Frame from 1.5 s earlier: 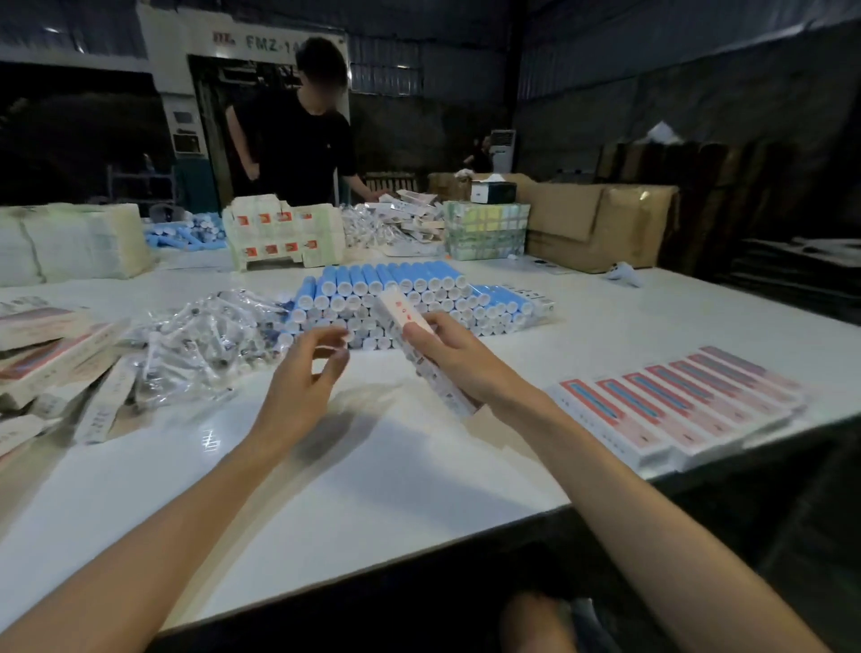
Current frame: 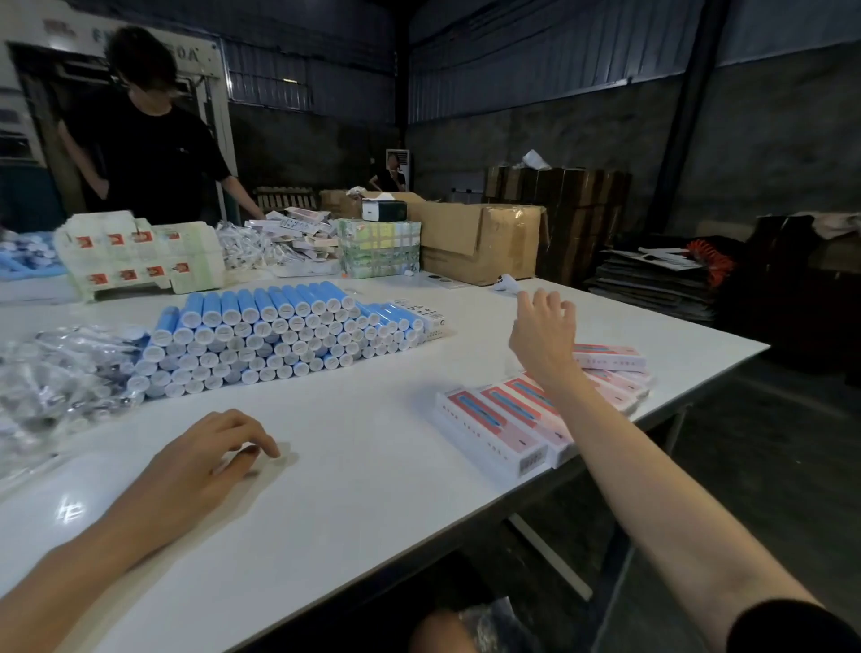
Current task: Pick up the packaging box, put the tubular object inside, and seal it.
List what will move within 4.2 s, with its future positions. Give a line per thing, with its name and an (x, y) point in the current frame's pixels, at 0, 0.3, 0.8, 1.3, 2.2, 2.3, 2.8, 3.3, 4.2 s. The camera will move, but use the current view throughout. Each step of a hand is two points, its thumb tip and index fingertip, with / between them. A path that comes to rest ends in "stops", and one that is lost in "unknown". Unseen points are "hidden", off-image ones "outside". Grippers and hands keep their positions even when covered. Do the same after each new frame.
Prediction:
white and pink product box: outside outside outside outside outside outside (109, 393) (130, 406) (129, 406)
blue tube: hidden hidden hidden hidden hidden hidden hidden (333, 293) (227, 223)
left hand: (250, 457)/(272, 460) (232, 460)/(263, 462) (238, 451)/(265, 454) (117, 418)/(127, 406) outside outside (167, 413)/(111, 372) (173, 410)/(146, 386) (168, 408)/(141, 387)
right hand: (515, 328)/(524, 305) (561, 341)/(572, 324) (568, 350)/(578, 334) (251, 361)/(245, 371) (225, 407)/(218, 419) (225, 407)/(216, 419) (257, 335)/(247, 343) (331, 287)/(342, 296) (209, 243)/(269, 173)

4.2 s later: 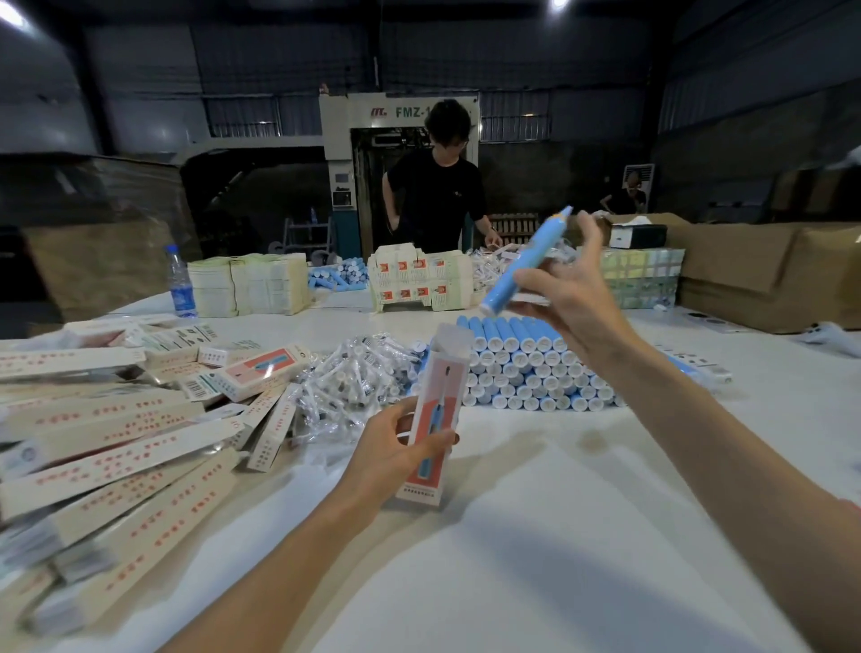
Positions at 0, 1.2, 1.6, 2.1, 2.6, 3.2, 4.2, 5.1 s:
white and pink product box: (435, 420) (340, 409) (347, 402) (424, 423) (433, 431) (434, 434) (473, 434) (463, 451)
small white part in clear wrapper: hidden hidden (385, 370) (481, 291) (438, 329) hidden hidden hidden
left hand: (458, 428)/(436, 401) (353, 406)/(331, 395) (366, 400)/(340, 390) (440, 422)/(421, 393) (449, 432)/(431, 399) (452, 431)/(423, 388) (476, 392)/(458, 339) (468, 408)/(451, 359)
right hand: (511, 282)/(570, 213) (383, 376)/(385, 366) (407, 381)/(395, 364) (503, 293)/(478, 289) (435, 342)/(420, 309) (458, 378)/(464, 348) (486, 375)/(480, 356) (477, 353)/(472, 348)

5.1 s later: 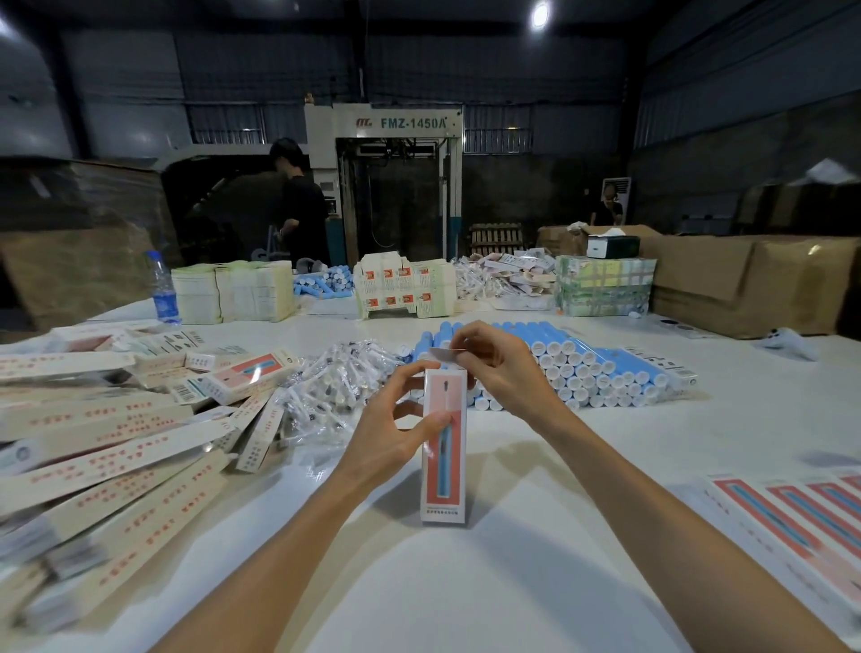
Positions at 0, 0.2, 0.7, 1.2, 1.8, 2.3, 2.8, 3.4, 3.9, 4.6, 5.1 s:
white and pink product box: (444, 444) (444, 444) (444, 442) (443, 447) (446, 447) (445, 447) (446, 447) (447, 455) (445, 459) (450, 443) (507, 433)
left hand: (449, 406)/(433, 360) (450, 405)/(433, 360) (450, 406)/(421, 362) (446, 407)/(421, 363) (452, 405)/(425, 359) (450, 407)/(422, 363) (448, 405)/(429, 354) (437, 385)/(428, 364) (432, 380)/(431, 359) (413, 383)/(409, 386) (444, 424)/(447, 415)
right hand: (457, 354)/(452, 350) (455, 353)/(449, 351) (452, 359)/(453, 357) (456, 363)/(442, 354) (455, 361)/(450, 359) (451, 367)/(448, 361) (455, 367)/(448, 364) (448, 379)/(445, 370) (448, 380)/(445, 369) (402, 428)/(429, 365) (495, 448)/(500, 398)

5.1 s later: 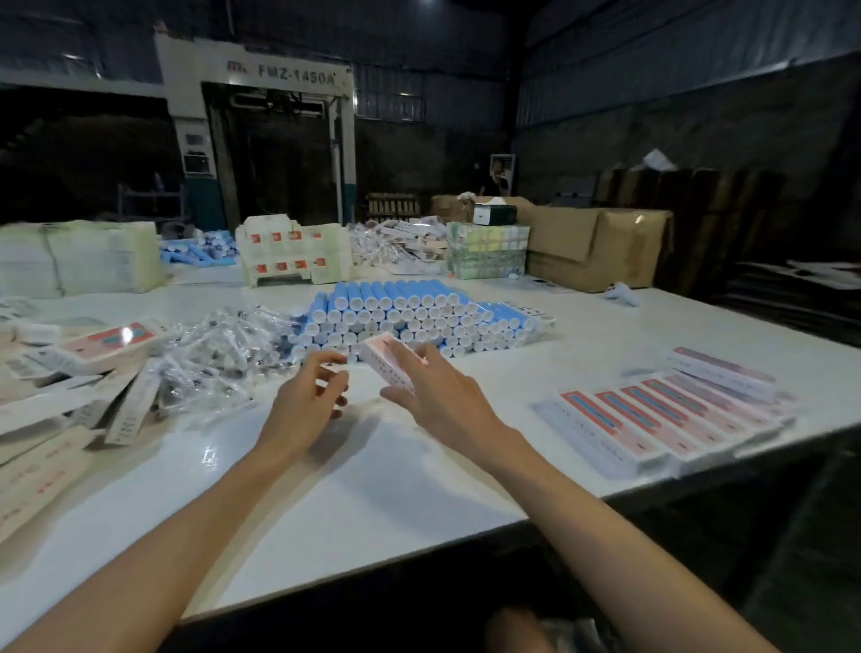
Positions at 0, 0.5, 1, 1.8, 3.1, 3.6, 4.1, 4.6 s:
white and pink product box: (401, 372) (690, 362) (721, 392) hidden hidden hidden hidden hidden
white and pink product box: (108, 346) (108, 346) (108, 346) (108, 346) (213, 282) (317, 360) (328, 365) (332, 365)
blue tube: hidden hidden hidden hidden hidden hidden (448, 291) (454, 266)
left hand: (344, 371)/(346, 363) (376, 404)/(389, 395) (371, 408)/(388, 406) (297, 377)/(299, 367) (225, 291)/(191, 288) (321, 361)/(323, 352) (340, 372)/(333, 353) (344, 374)/(334, 350)
right hand: (391, 385)/(394, 342) (666, 360)/(671, 337) (698, 381)/(698, 358) (349, 361)/(343, 368) (329, 384)/(319, 389) (447, 266)/(450, 267) (456, 288)/(456, 290) (467, 273)/(466, 275)

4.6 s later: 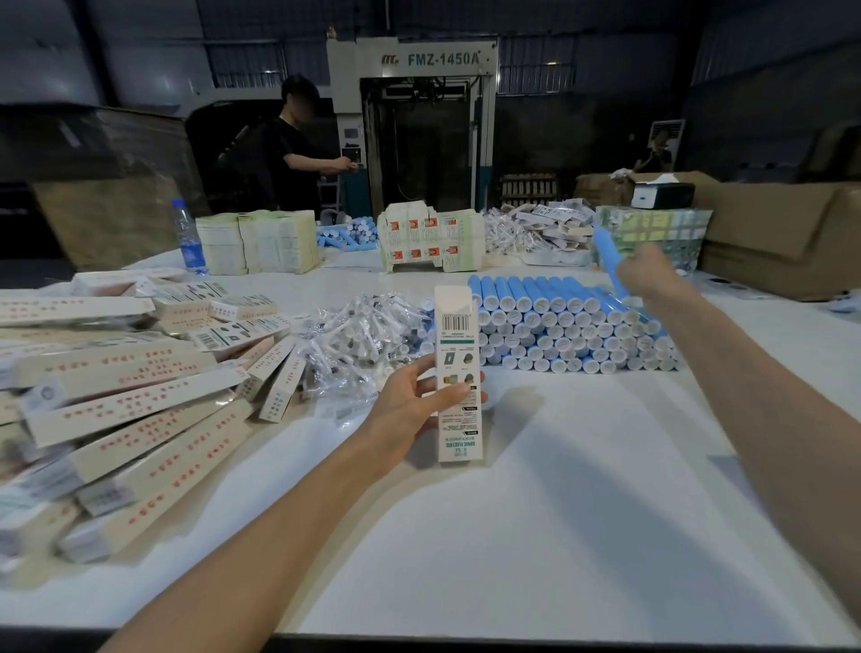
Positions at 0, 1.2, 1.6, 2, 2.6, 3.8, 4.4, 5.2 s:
white and pink product box: (459, 377) (450, 390) (333, 368) (354, 368) (467, 396) (467, 392) (463, 394) (460, 401)
small white part in clear wrapper: hidden hidden (375, 390) (406, 368) (483, 246) hidden hidden hidden
left hand: (471, 388)/(461, 356) (458, 395)/(452, 363) (342, 352)/(341, 349) (352, 352)/(361, 349) (473, 382)/(470, 362) (471, 383)/(449, 311) (469, 381)/(448, 319) (467, 375)/(446, 311)
right hand: (627, 272)/(628, 275) (461, 309)/(454, 295) (378, 397)/(366, 390) (416, 365)/(416, 377) (483, 262)/(486, 208) (468, 356)/(467, 314) (489, 297)/(482, 281) (467, 307)/(470, 316)

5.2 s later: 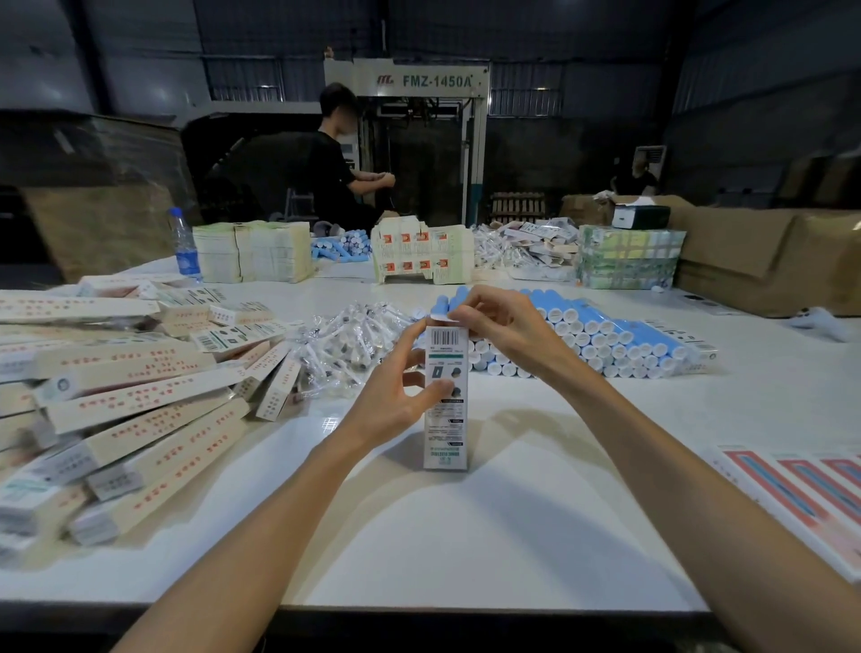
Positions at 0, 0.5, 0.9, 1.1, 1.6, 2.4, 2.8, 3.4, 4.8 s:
white and pink product box: (447, 396) (449, 397) (450, 398) (449, 398) (447, 399) (443, 398) (467, 398) outside hidden
left hand: (454, 376)/(435, 317) (458, 381)/(422, 322) (454, 379)/(432, 326) (453, 380)/(431, 322) (452, 378)/(432, 324) (440, 379)/(410, 341) (452, 383)/(443, 362) (524, 454)/(541, 457) (445, 402)/(446, 410)
right hand: (455, 313)/(457, 322) (456, 320)/(448, 319) (459, 323)/(452, 320) (461, 323)/(452, 320) (461, 337)/(452, 326) (439, 383)/(441, 340) (475, 419)/(478, 376) (823, 438)/(835, 404) (493, 393)/(477, 389)

